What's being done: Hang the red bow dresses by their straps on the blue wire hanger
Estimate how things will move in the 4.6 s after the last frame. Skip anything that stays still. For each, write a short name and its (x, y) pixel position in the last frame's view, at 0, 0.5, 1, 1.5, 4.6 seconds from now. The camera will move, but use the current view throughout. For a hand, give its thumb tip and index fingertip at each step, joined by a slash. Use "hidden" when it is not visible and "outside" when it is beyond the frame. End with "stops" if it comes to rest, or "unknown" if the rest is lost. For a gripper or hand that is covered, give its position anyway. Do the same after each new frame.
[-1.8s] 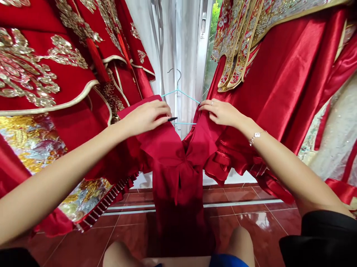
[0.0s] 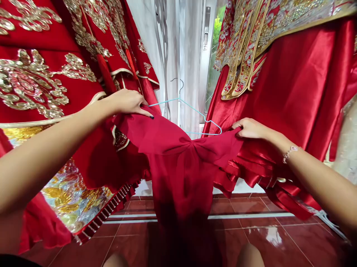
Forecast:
red bow dress: (183, 167) (181, 186) (183, 187) (181, 183) (182, 236)
right hand: (240, 135)/(240, 135) (230, 147)/(225, 148) (237, 157)/(236, 160) (236, 160)/(236, 164) (242, 177)/(292, 158)

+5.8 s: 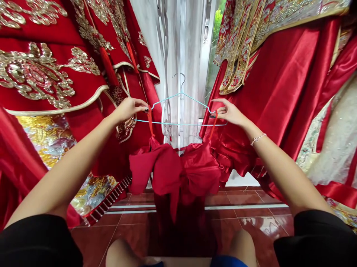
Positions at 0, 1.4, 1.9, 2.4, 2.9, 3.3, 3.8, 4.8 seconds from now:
left hand: (147, 110)/(149, 110) (148, 109)/(148, 114) (148, 112)/(152, 110) (157, 172)/(148, 176) (130, 155)/(136, 148) (126, 145)/(129, 142) (137, 146)/(127, 147) (130, 121)/(122, 114)
right hand: (214, 117)/(211, 103) (213, 114)/(212, 101) (218, 112)/(207, 104) (223, 172)/(211, 169) (221, 169)/(218, 167) (224, 163)/(226, 160) (220, 148)/(221, 148) (230, 129)/(225, 127)

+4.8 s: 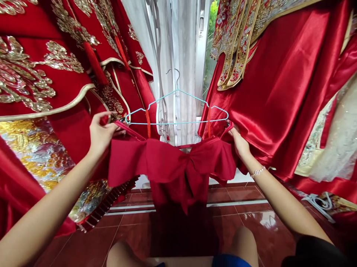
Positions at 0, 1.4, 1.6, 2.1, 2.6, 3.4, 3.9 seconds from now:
red bow dress: (181, 182) (181, 179) (179, 178) (181, 179) (177, 168) (182, 168) (185, 167)
left hand: (123, 121)/(114, 114) (147, 110)/(145, 110) (144, 111)/(145, 113) (132, 137)/(135, 141) unknown
right hand: (230, 126)/(225, 124) (208, 110)/(206, 100) (210, 114)/(208, 105) (223, 141)/(219, 137) (217, 109)/(233, 112) (215, 107)/(214, 110) (209, 96)/(210, 97)

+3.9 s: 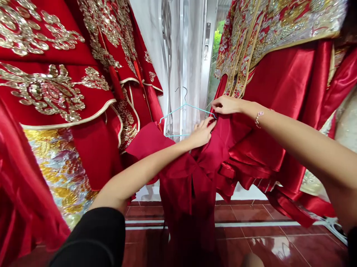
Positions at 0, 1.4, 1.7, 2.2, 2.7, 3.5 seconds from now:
red bow dress: (189, 179) (182, 188) (178, 186) (181, 186) stops
left hand: (206, 132)/(214, 122) (156, 125)/(148, 128) (158, 110)/(148, 112) (164, 110)/(154, 116) (161, 113)/(148, 115) (158, 113)/(156, 114)
right hand: (213, 111)/(213, 112) (200, 118)/(199, 116) (199, 119)/(198, 118) stops

